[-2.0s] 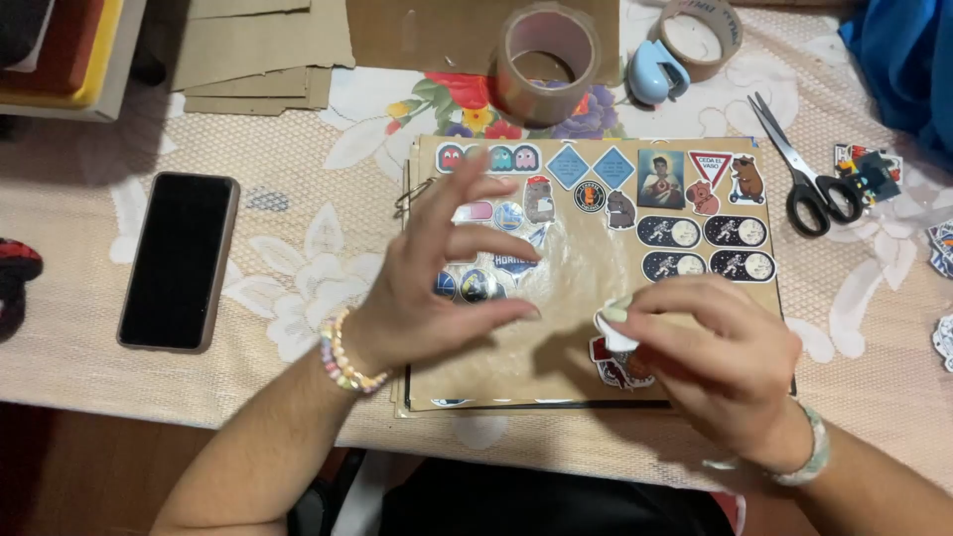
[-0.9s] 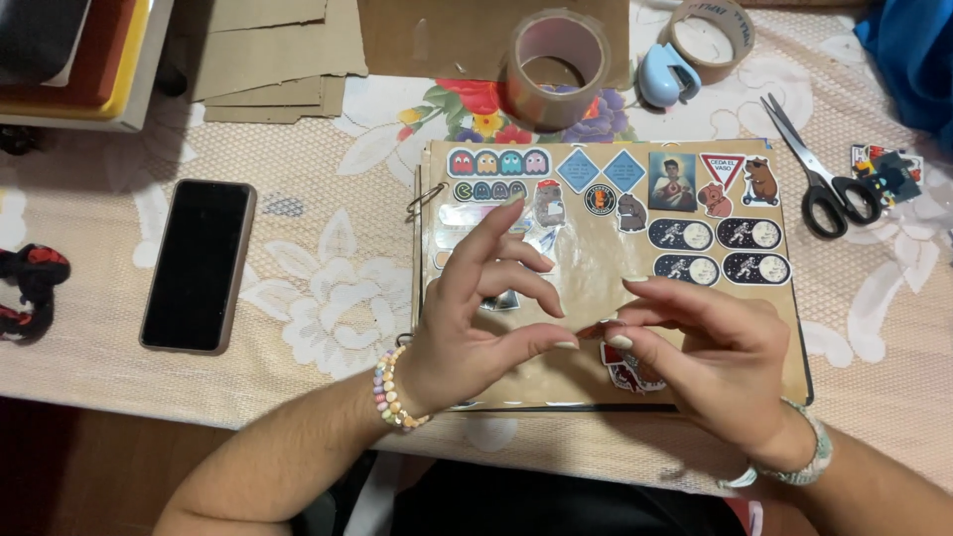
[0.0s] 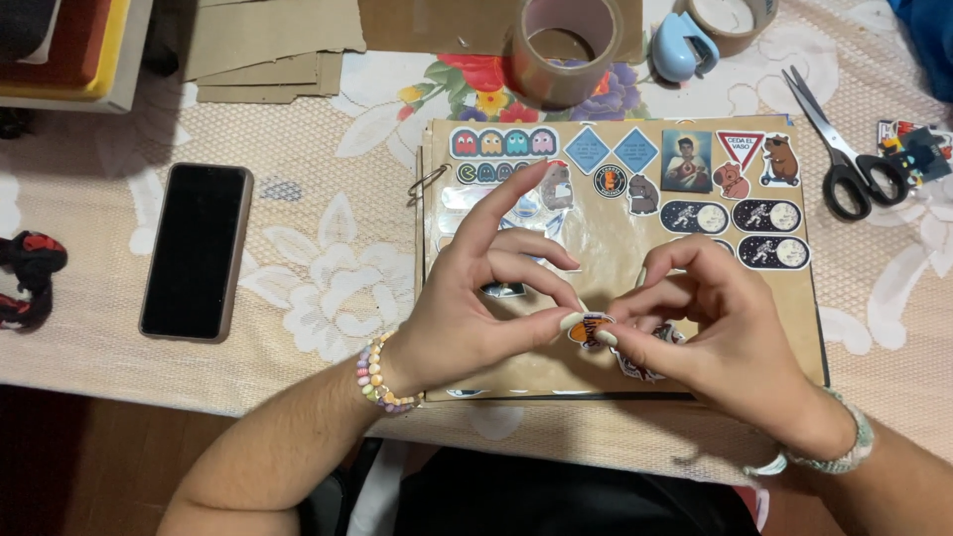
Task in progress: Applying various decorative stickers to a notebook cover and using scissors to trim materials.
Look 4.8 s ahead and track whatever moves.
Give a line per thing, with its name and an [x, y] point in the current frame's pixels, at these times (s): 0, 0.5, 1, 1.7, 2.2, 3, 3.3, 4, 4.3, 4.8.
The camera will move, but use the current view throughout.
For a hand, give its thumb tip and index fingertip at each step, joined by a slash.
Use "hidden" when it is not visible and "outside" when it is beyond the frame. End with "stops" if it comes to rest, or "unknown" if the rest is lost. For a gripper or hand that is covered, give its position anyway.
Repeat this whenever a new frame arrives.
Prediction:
Lakers logo sticker: [590, 329] [590, 318] [579, 290] [559, 247] [612, 187] [589, 217] [587, 216] [595, 210] stops
left hand: [577, 318]/[570, 204] [577, 312]/[554, 179] [552, 282]/[558, 255] [516, 243]/[512, 221] [503, 218]/[472, 156] [487, 218]/[503, 208] [486, 220]/[504, 209] [502, 286]/[560, 178] [511, 318]/[569, 218] [555, 277]/[572, 215]
right hand: [611, 333]/[650, 291] [611, 333]/[632, 300] [629, 352]/[607, 334] [595, 282]/[581, 264] [634, 200]/[628, 166] [603, 216]/[608, 213] [603, 212]/[625, 191] [617, 222]/[624, 208] [602, 211]/[598, 219] [741, 245]/[732, 232]

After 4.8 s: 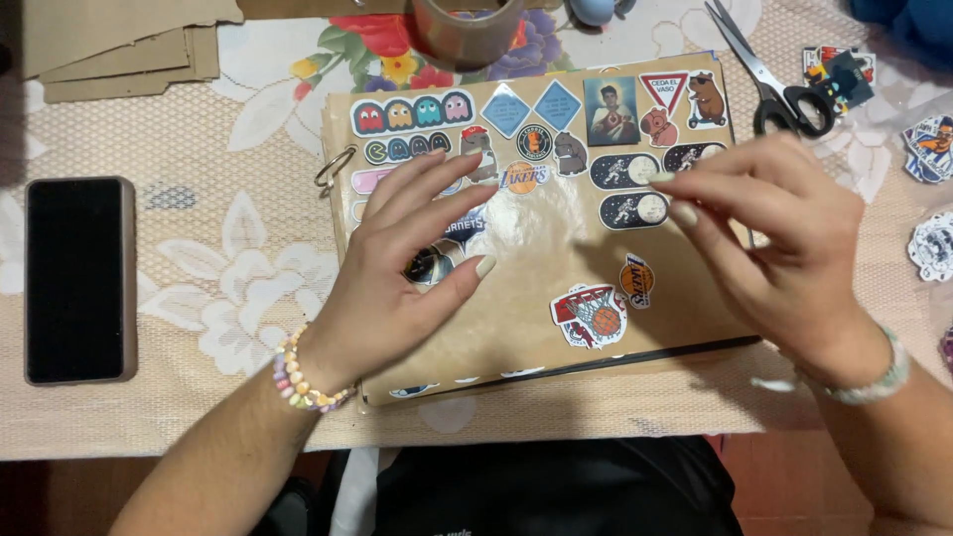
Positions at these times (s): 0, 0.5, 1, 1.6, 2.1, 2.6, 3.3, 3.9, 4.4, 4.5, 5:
basketball hoop sticker: [590, 313] [590, 313] [604, 294] [568, 343] [562, 373] [555, 383] [560, 292] [529, 227] stops
left hand: [483, 258]/[492, 188] [414, 189]/[399, 147] [502, 267]/[501, 221] [528, 348]/[543, 337] [548, 399]/[571, 405] [564, 420]/[575, 392] [540, 327]/[503, 288] [484, 279]/[476, 228] [484, 279]/[489, 220] stops
right hand: [674, 198]/[663, 186] [596, 332]/[597, 251] [628, 290]/[615, 240] [616, 373]/[611, 352] [576, 361]/[593, 374] [594, 394]/[588, 394] [596, 300]/[614, 284] [544, 209]/[550, 211] stops

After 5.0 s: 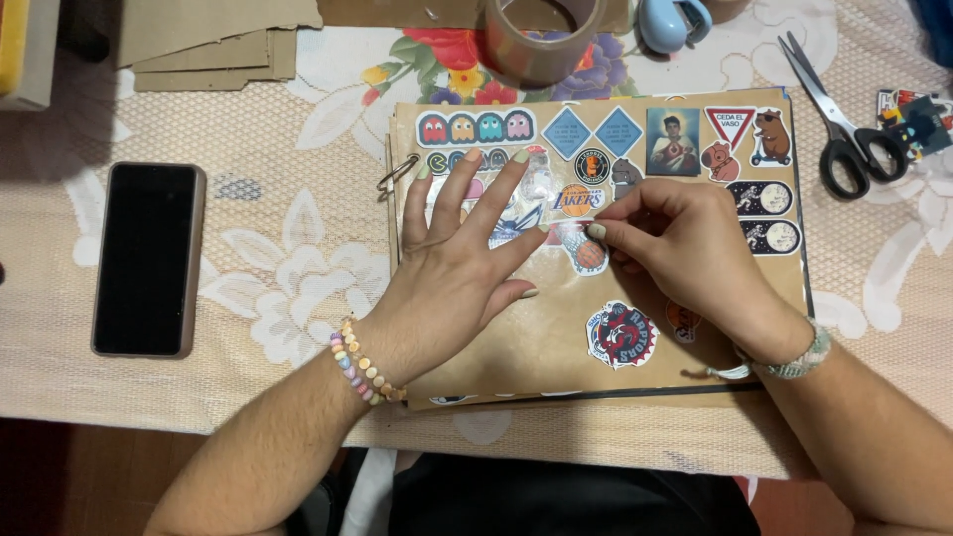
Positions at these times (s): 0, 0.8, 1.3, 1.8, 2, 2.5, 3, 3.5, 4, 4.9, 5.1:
round Raptors sticker: [622, 333] [622, 333] [622, 333] [622, 333] [622, 333] [622, 333] [622, 333] [621, 333] [653, 334] [737, 335] [748, 333]
round blue Warriors sticker: hidden hidden hidden hidden hidden hidden hidden hidden hidden [669, 322] [674, 382]
left hand: [525, 294]/[541, 238] [526, 284]/[544, 235] [350, 218]/[473, 104] [427, 268]/[515, 136] [535, 278]/[549, 186] [459, 179]/[460, 151] [459, 187]/[467, 160] [476, 186]/[477, 168] [618, 369]/[623, 339] [632, 320]/[646, 318] [620, 402]/[633, 378]
right hand: [589, 226]/[598, 232] [603, 281]/[595, 254] [648, 247]/[607, 234] [639, 246]/[617, 234] [727, 278]/[732, 230] [689, 335]/[673, 268] [619, 342]/[630, 248] [635, 357]/[604, 262] [680, 328]/[681, 241] [754, 335]/[743, 233] [725, 324]/[769, 267]

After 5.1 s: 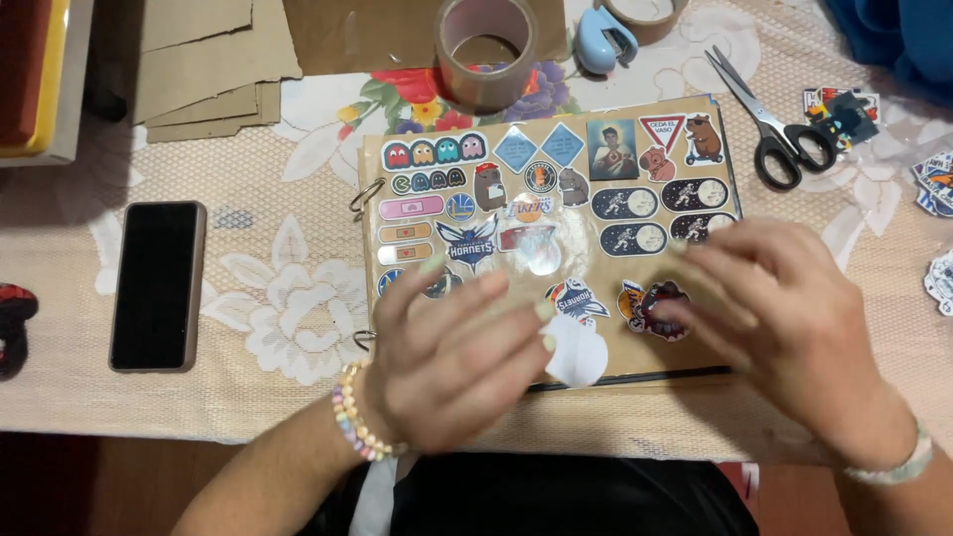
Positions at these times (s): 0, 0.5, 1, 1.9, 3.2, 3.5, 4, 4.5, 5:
round blue Warriors sticker: [575, 350] [572, 501] [561, 506] [582, 256] [577, 234] stops
left hand: [526, 369]/[544, 350] [551, 469]/[552, 484] [536, 510]/[554, 506] [577, 238]/[573, 234] [554, 175]/[567, 181] [530, 242]/[535, 219] [522, 275]/[529, 266] [527, 273]/[536, 263] [528, 273]/[538, 260]
right hand: [659, 308]/[686, 251] [602, 480]/[584, 507] [590, 490]/[608, 488] [577, 365]/[576, 316] [589, 288]/[595, 242] [588, 273]/[593, 247] [588, 242]/[592, 211] [595, 207]/[594, 206] [591, 210]/[592, 196]

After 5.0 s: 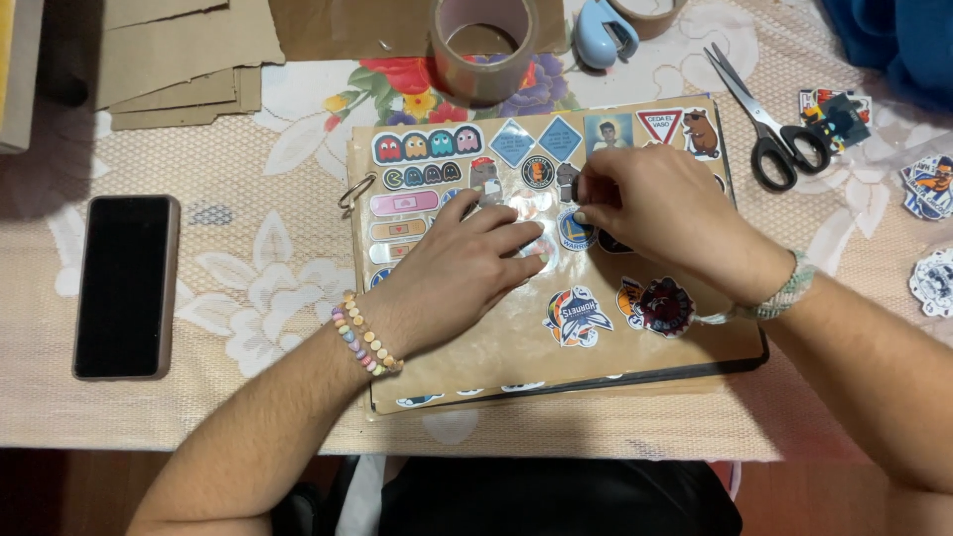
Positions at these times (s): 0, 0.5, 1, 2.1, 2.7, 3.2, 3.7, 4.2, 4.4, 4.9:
black-handled scissors: [770, 128] [770, 128] [770, 128] [770, 128] [770, 128] [770, 128] [770, 128] [759, 124] [783, 118] [813, 351]
piece of clear tape: hidden hidden hidden outside [666, 128] [711, 180] [706, 204] [722, 250] [728, 250] [749, 240]
left hand: [525, 275]/[535, 262] [523, 278]/[525, 271] [412, 105]/[439, 83] outside [661, 145]/[670, 117] [698, 192]/[696, 178] [692, 218]/[688, 208] [705, 266]/[705, 254] [714, 268]/[714, 251] [714, 251]/[737, 235]
right hand: [587, 211]/[589, 197] [587, 217]/[590, 213] [575, 204]/[584, 195] outside [837, 179]/[704, 138] [826, 272]/[723, 183] [822, 201]/[825, 169] [782, 164]/[781, 111] [790, 159]/[808, 91] [767, 420]/[768, 349]

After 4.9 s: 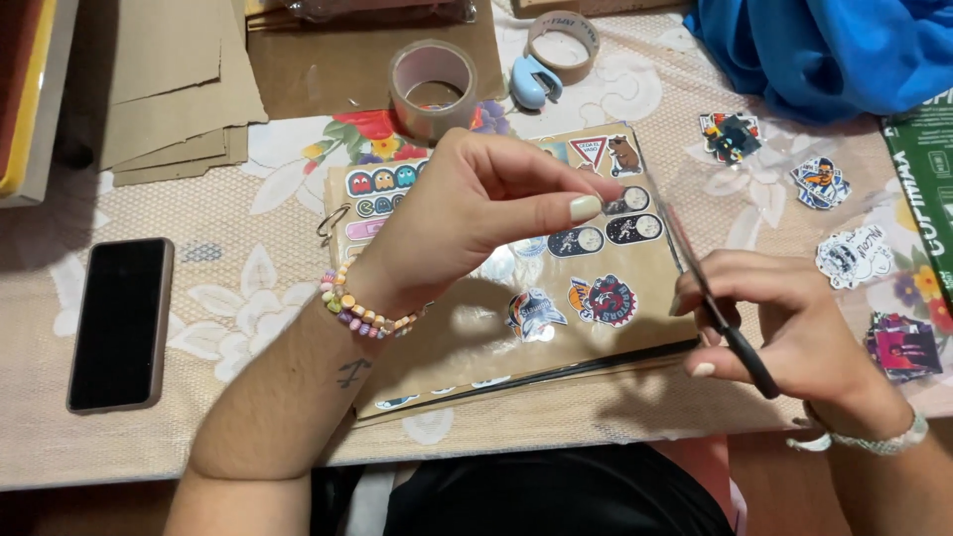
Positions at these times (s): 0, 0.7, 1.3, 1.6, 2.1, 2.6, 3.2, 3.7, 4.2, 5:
black-handled scissors: [709, 305] [683, 300] [693, 285] [668, 270] [646, 268] [663, 153] [656, 109] stops
piece of clear tape: [610, 201] [615, 207] [618, 210] [593, 154] [584, 179] [579, 184] [565, 146] [571, 135] [594, 153] [598, 206]
strip of clear tape: hidden hidden hidden [550, 20] [553, 38] [539, 9] [569, 30] [539, 41] [544, 274] [616, 414]
left hand: [587, 211]/[604, 200] [595, 216]/[602, 207] [597, 215]/[603, 211] [571, 161]/[538, 31] [584, 183]/[545, 44] [573, 184]/[526, 22] [544, 137]/[543, 89] [550, 141]/[528, 85] [538, 301]/[556, 287] [601, 419]/[630, 413]
right hand: [685, 371]/[681, 313] [660, 365]/[667, 304] [654, 344]/[670, 299] [661, 289]/[684, 270] [643, 285]/[659, 258] [673, 147]/[672, 114] [585, 145]/[576, 148] [590, 139]/[601, 154] [612, 158]/[601, 152] [610, 212]/[603, 226]

